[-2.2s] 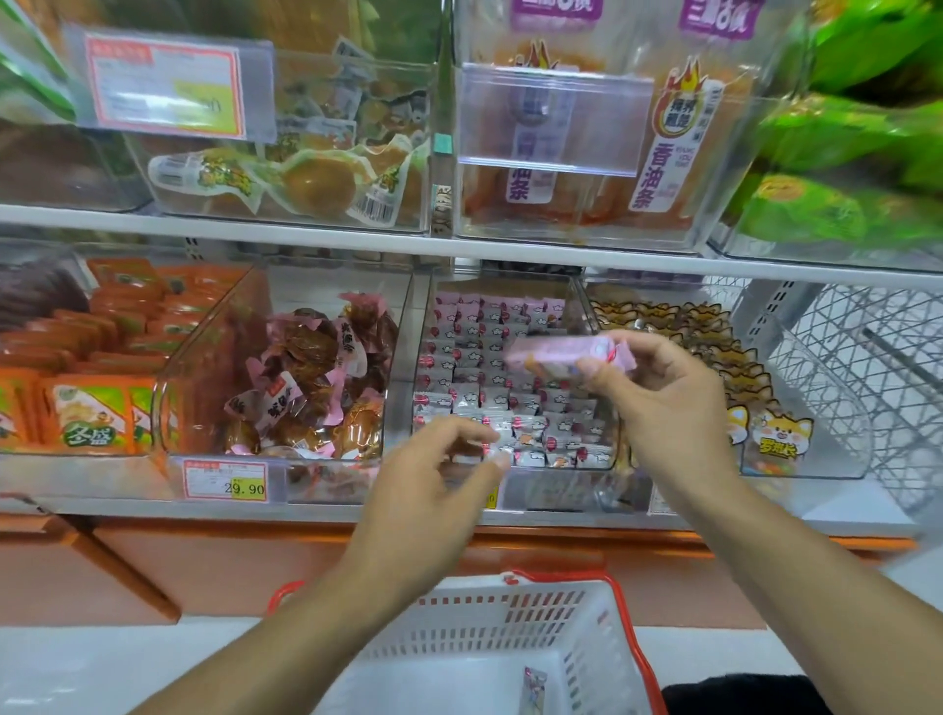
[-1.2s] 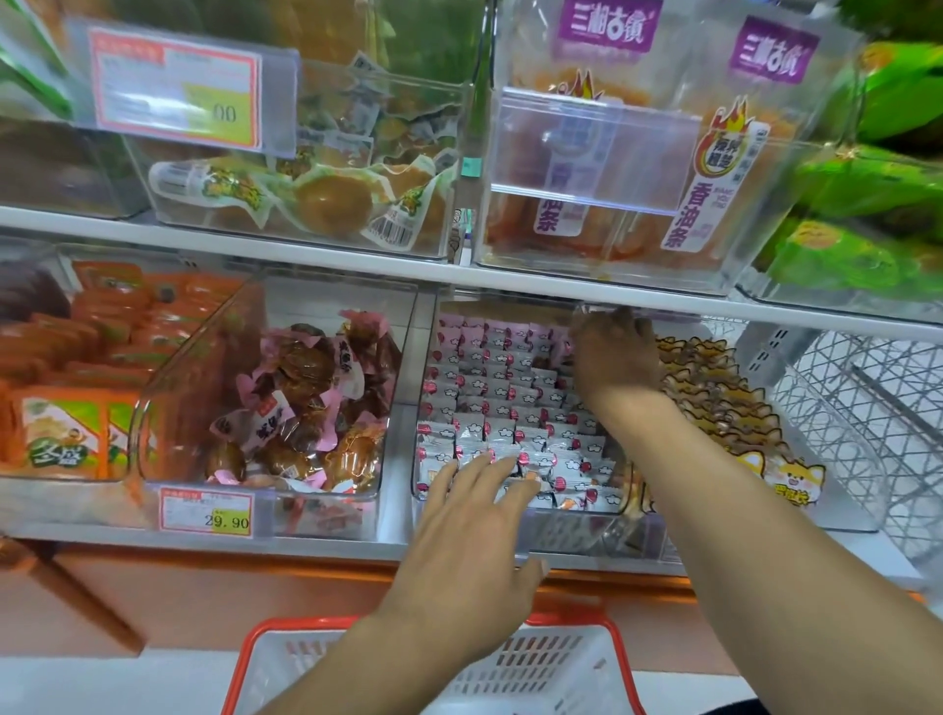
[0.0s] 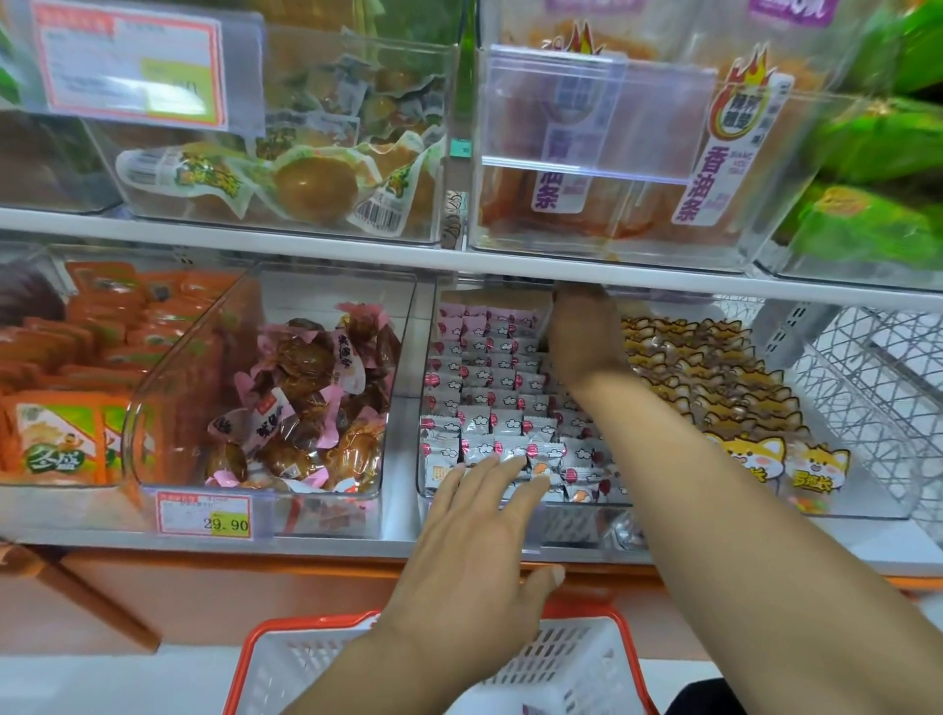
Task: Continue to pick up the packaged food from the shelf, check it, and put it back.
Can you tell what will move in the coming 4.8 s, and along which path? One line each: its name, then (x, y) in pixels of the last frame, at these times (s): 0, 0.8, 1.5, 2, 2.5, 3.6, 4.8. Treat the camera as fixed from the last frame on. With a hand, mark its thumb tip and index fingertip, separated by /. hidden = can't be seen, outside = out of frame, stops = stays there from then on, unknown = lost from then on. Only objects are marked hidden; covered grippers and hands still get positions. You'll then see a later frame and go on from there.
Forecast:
silver wrapped snack bar: hidden (488, 485) (497, 533) (499, 524) (507, 534) (514, 499) (576, 310)
left hand: (565, 551)/(552, 452) (405, 464)/(429, 477) (410, 512)/(422, 515) (412, 524)/(450, 482) (442, 509)/(469, 522) (443, 513)/(468, 512) (554, 522)/(557, 449)
right hand: (575, 318)/(558, 318) (572, 477)/(553, 481) (554, 540)/(563, 468) (538, 563)/(538, 496) (536, 566)/(529, 468) (579, 474)/(550, 480) (590, 324)/(589, 318)

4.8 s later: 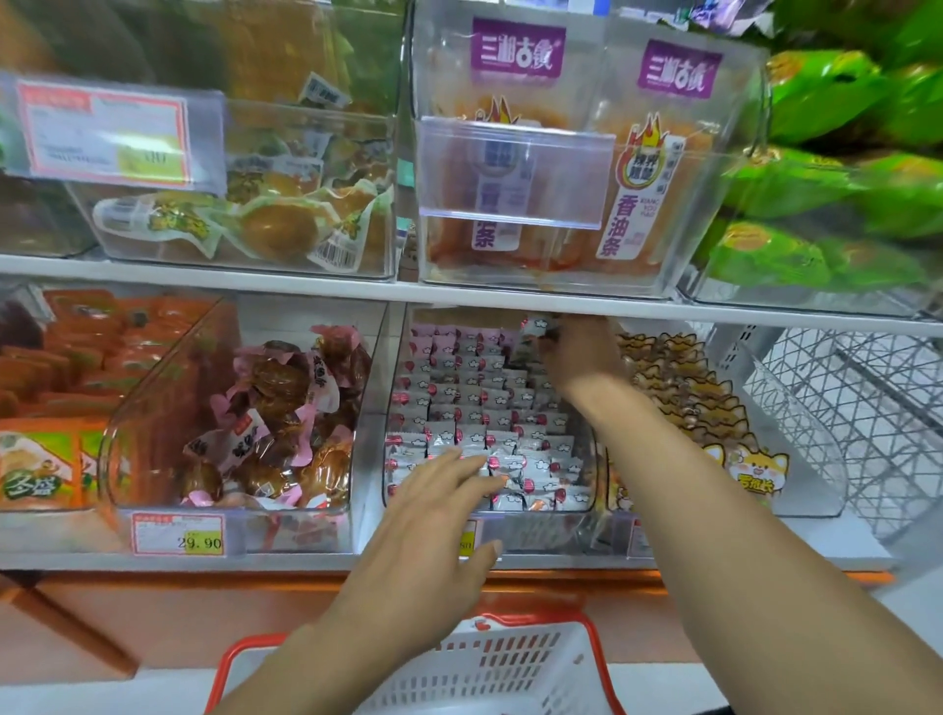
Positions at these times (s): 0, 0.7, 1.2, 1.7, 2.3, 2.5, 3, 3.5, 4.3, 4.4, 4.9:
silver wrapped snack bar: hidden hidden (486, 330) (452, 410) (438, 479) (446, 480) (449, 494) (444, 490) (448, 483) (451, 495) (524, 396)
left hand: (510, 529)/(513, 461) (501, 521)/(504, 457) (481, 519)/(489, 445) (388, 424)/(383, 408) (371, 492)/(369, 476) (377, 498)/(374, 480) (368, 497)/(372, 463) (420, 509)/(419, 468) (374, 466)/(395, 496) (374, 470)/(399, 490) (440, 521)/(451, 475)
right hand: (550, 341)/(550, 336) (513, 338)/(503, 335) (507, 315)/(495, 334) (507, 395)/(495, 405) (496, 477)/(496, 460) (502, 471)/(501, 457) (459, 526)/(465, 462) (485, 463)/(467, 472) (480, 518)/(473, 431) (473, 527)/(458, 452) (523, 398)/(541, 374)

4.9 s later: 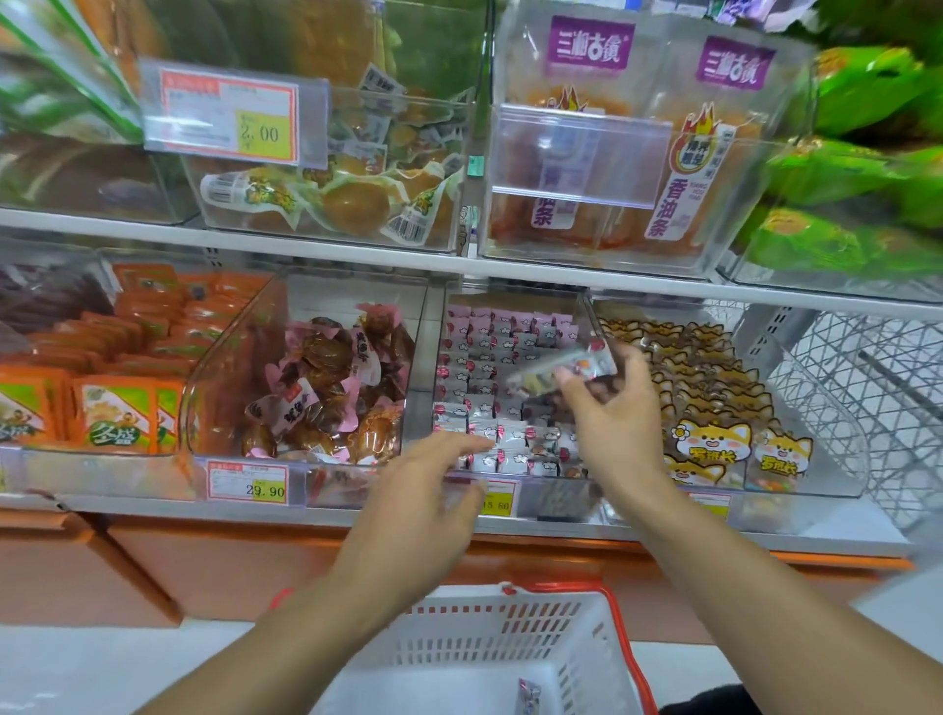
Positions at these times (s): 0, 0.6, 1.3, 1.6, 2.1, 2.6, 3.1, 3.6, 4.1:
silver wrapped snack bar: (563, 370) (535, 318) hidden hidden hidden hidden hidden hidden hidden
silver wrapped snack bar: hidden hidden hidden hidden (503, 310) (476, 398) (486, 449) (490, 451) (506, 472)
left hand: (486, 478)/(497, 437) (522, 487)/(523, 420) (523, 490)/(522, 427) (520, 490)/(520, 430) (515, 480)/(521, 423) (417, 410)/(417, 399) (415, 444)/(429, 444) (421, 440)/(429, 463) (462, 450)/(478, 442)
right hand: (562, 372)/(580, 350) (555, 325)/(547, 300) (562, 339)/(538, 303) (539, 341)/(518, 312) (525, 286)/(517, 285) (526, 401)/(518, 392) (553, 463)/(553, 466) (554, 462)/(554, 447) (551, 476)/(541, 458)

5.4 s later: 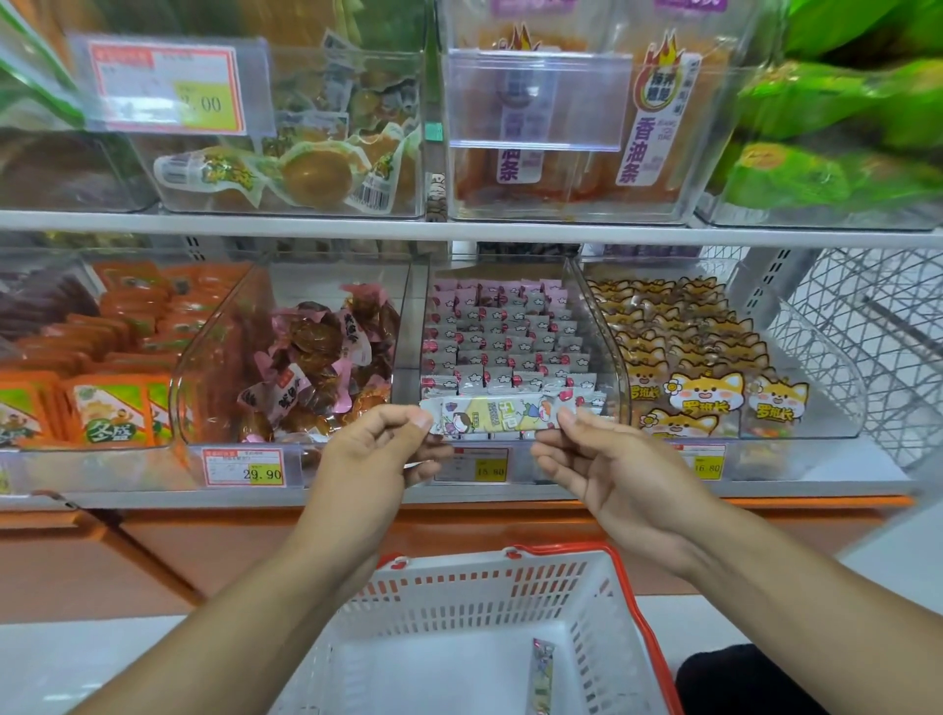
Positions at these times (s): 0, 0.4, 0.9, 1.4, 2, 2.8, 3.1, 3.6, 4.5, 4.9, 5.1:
silver wrapped snack bar: (498, 414) (499, 401) (533, 297) (504, 286) hidden hidden hidden hidden hidden hidden hidden
pink wrapped snack bar: hidden hidden hidden hidden hidden (481, 275) (454, 386) (457, 413) (477, 420) (477, 406) (468, 405)
left hand: (421, 418)/(436, 421) (431, 399)/(448, 414) (504, 447)/(508, 397) (518, 461)/(512, 384) (513, 460)/(512, 381) (476, 421)/(458, 398) (401, 388)/(402, 384) (407, 429)/(397, 401) (440, 424)/(425, 396) (405, 420)/(405, 398) (394, 420)/(398, 405)
right hand: (562, 418)/(540, 415) (559, 402)/(549, 395) (558, 303)/(565, 299) (529, 281)/(514, 275) (507, 314)/(493, 314) (521, 261)/(525, 263) (510, 376)/(496, 379) (525, 419)/(521, 415) (516, 411)/(501, 386) (536, 401)/(522, 394) (536, 418)/(518, 398)

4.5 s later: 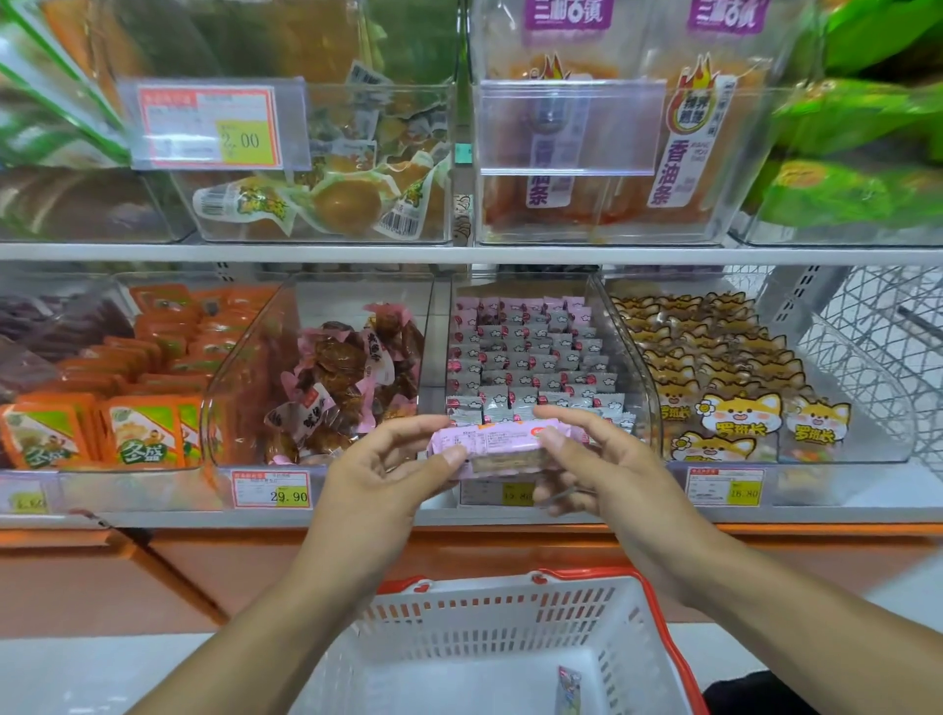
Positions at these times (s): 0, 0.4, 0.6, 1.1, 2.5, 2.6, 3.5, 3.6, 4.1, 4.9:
pink wrapped snack bar: (505, 445) (504, 430) (495, 428) (504, 456) (505, 294) (495, 305) hidden hidden hidden hidden
pink wrapped snack bar: hidden hidden hidden hidden hidden hidden (469, 302) (477, 295) (477, 412) (487, 431)
left hand: (470, 450)/(452, 420) (433, 446)/(432, 421) (421, 445)/(424, 428) (431, 457)/(435, 452) (529, 504)/(519, 414) (529, 504)/(523, 415) (510, 478)/(514, 417) (511, 467)/(504, 400) (401, 411)/(412, 402) (413, 412)/(435, 418)
right hand: (546, 436)/(530, 410) (565, 425)/(550, 417) (564, 442)/(545, 421) (529, 487)/(519, 417) (524, 300)/(520, 299) (509, 314)/(498, 298) (486, 284)/(477, 291) (507, 264)/(501, 261) (534, 410)/(533, 419) (537, 434)/(540, 402)

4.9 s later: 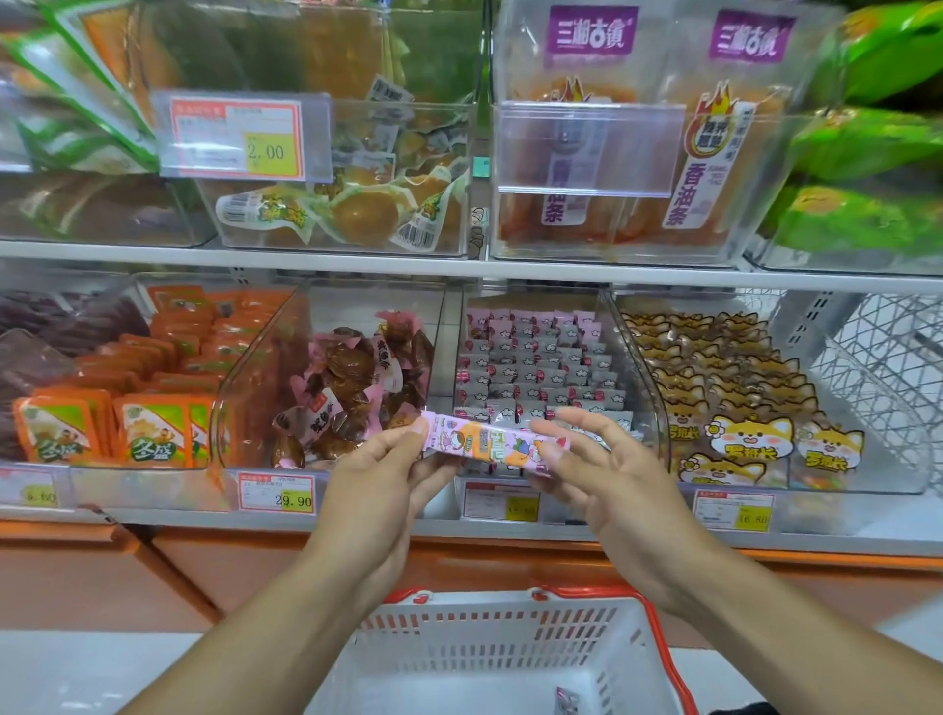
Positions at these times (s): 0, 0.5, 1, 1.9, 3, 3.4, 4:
pink wrapped snack bar: (494, 444) (504, 453) (516, 449) (527, 414) hidden hidden hidden
left hand: (421, 422)/(442, 429) (444, 426)/(448, 419) (464, 434)/(479, 433) (461, 417)/(471, 435) (529, 498)/(520, 426) (529, 500)/(518, 423) (489, 434)/(472, 409)
right hand: (545, 449)/(548, 417) (544, 453)/(542, 421) (538, 471)/(543, 425) (548, 425)/(555, 394) (485, 318)/(484, 310) (487, 308)/(477, 308) (555, 307)/(554, 299)

